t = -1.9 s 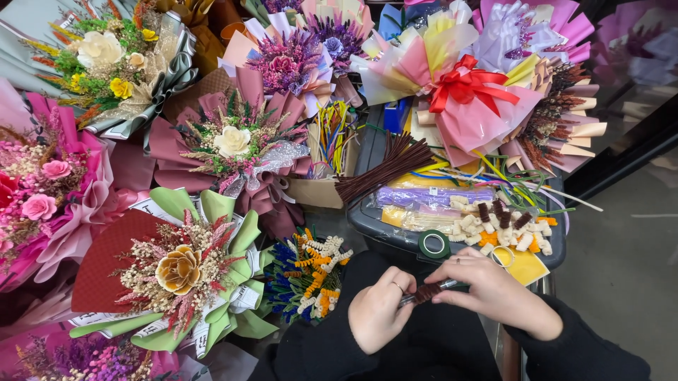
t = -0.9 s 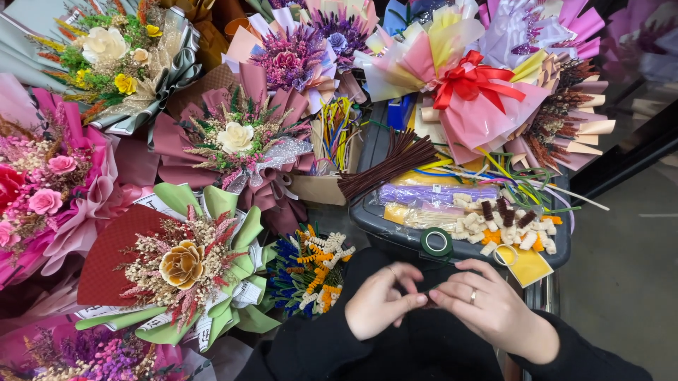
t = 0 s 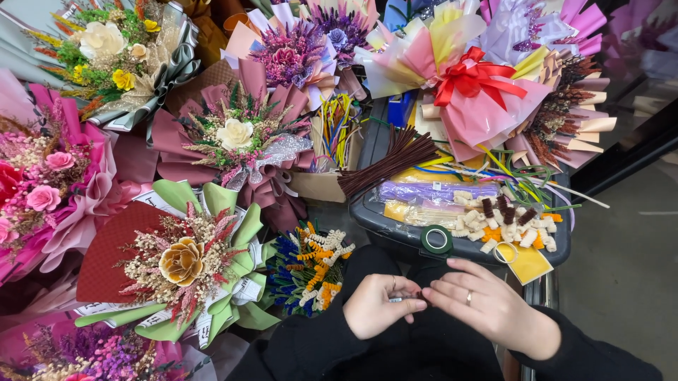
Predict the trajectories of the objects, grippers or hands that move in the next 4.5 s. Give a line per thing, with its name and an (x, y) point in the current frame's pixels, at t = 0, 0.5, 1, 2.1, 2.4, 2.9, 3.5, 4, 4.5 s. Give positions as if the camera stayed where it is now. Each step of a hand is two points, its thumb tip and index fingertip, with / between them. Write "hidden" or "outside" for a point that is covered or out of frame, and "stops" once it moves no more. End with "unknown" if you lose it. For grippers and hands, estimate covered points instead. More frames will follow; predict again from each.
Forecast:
silver pen: (400, 300) (423, 346) (411, 342) hidden hidden hidden (421, 308) (418, 304) (412, 312)
brown pipe cleaner: (423, 297) (429, 346) (423, 337) hidden hidden hidden (434, 306) (474, 252) (498, 218)
left hand: (420, 306)/(422, 298) (417, 356)/(419, 366) (422, 370)/(418, 356) (429, 337)/(432, 362) (429, 341)/(428, 353) (435, 358)/(429, 374) (415, 304)/(413, 325) (396, 306)/(396, 320) (412, 330)/(414, 327)
right hand: (443, 309)/(428, 290) (460, 349)/(428, 350) (453, 355)/(435, 334) (450, 354)/(438, 335) (443, 350)/(426, 327) (433, 378)/(418, 371) (440, 320)/(434, 285) (453, 306)/(448, 292) (496, 225)/(508, 209)

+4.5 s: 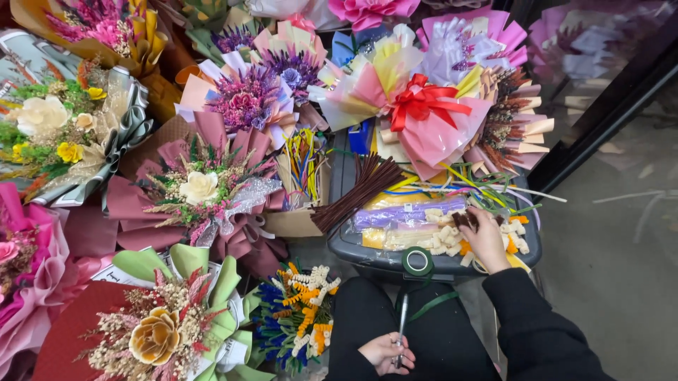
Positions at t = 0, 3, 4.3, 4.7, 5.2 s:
silver pen: (402, 328) (389, 306) (400, 272) (405, 275) (434, 322)
brown pipe cleaner: hidden hidden (404, 296) (405, 294) (415, 327)
left hand: (404, 347)/(406, 343) (391, 323)/(399, 318) (388, 292)/(388, 291) (394, 294)/(394, 292) (407, 329)/(410, 337)
right hand: (461, 227)/(469, 210) (401, 150)/(409, 141) (418, 307)/(410, 297) (411, 304)/(406, 297) (414, 326)/(417, 332)

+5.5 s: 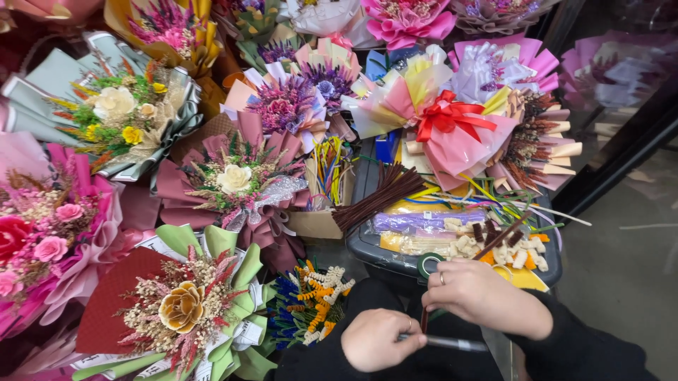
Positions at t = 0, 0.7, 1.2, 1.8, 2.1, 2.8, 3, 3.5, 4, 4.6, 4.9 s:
silver pen: (440, 342) (437, 303) (424, 275) (433, 317) (416, 272) (419, 300) (422, 284) (423, 308) (425, 295) (419, 295) (423, 302)
brown pipe cleaner: (426, 315) (420, 308) (418, 288) (420, 306) (412, 287) (417, 300) (414, 294) (416, 308) (411, 299) (409, 298) (410, 307)
left hand: (420, 342)/(412, 343) (412, 305)/(412, 319) (401, 284)/(403, 291) (410, 314)/(399, 330) (392, 282)/(393, 289) (406, 301)/(402, 315) (397, 293)/(398, 301) (404, 310)/(397, 320) (398, 298)/(395, 316) (396, 301)/(391, 313) (394, 307)/(393, 325)
right hand: (434, 311)/(431, 305) (428, 313)/(422, 313) (428, 298)/(424, 286) (436, 296)/(427, 293) (432, 306)/(419, 289) (438, 304)/(433, 296) (430, 315)/(428, 310) (434, 303)/(434, 299) (431, 312)/(426, 323) (433, 305)/(433, 300) (424, 317)/(413, 319)

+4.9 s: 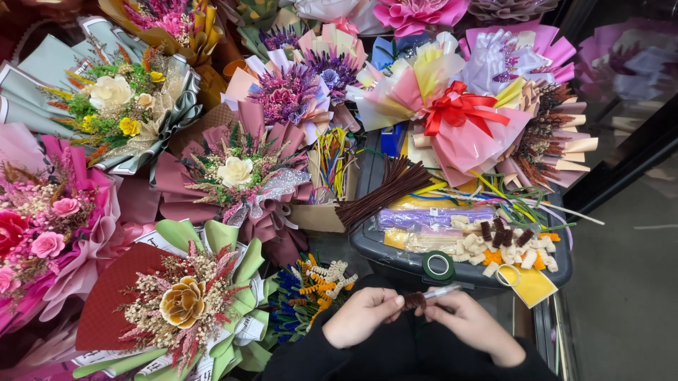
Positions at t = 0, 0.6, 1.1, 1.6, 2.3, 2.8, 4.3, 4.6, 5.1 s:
silver pen: (427, 295) (428, 301) (443, 339) (425, 287) (430, 289) (444, 314) (464, 365) (457, 306) (454, 301)
brown pipe cleaner: (414, 301) (416, 305) (431, 338) (418, 291) (421, 295) (434, 320) (446, 365) (450, 309) (442, 304)
left hand: (398, 300)/(397, 319) (398, 305)/(392, 319) (412, 337)/(405, 351) (404, 298)/(398, 309) (406, 306)/(406, 309) (415, 323)/(416, 342) (439, 360)/(445, 377) (435, 314)/(429, 306) (431, 316)/(435, 301)
right hand: (428, 310)/(416, 312) (448, 317)/(439, 304) (445, 327)/(442, 327) (437, 294)/(436, 285) (441, 302)/(440, 295) (442, 319)/(441, 295) (448, 380)/(440, 364) (463, 311)/(453, 300) (454, 305)/(443, 302)

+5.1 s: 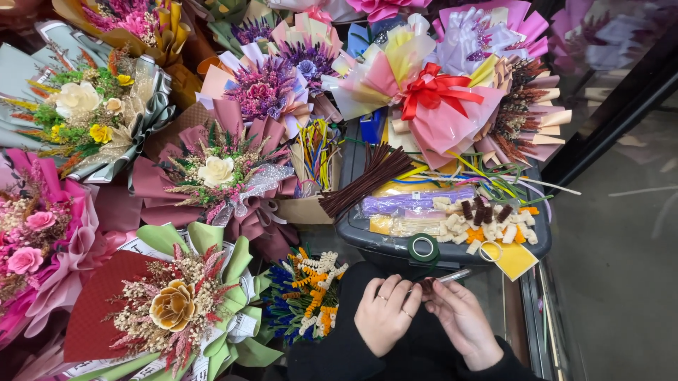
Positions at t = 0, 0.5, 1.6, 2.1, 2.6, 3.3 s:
silver pen: (439, 282) (437, 297) (457, 347) (433, 310) (430, 304) (405, 326)
brown pipe cleaner: (427, 286) (427, 299) (449, 368) (433, 314) (430, 305) (504, 245)
left hand: (416, 298)/(418, 283) (419, 310)/(420, 301) (433, 354)/(442, 359) (419, 316)/(434, 322) (405, 302)/(431, 309) (404, 327)/(408, 330)
right hand: (440, 285)/(429, 284) (433, 304)/(426, 292) (453, 372)/(441, 376) (440, 309)/(418, 285) (427, 325)/(414, 300) (496, 251)/(498, 250)

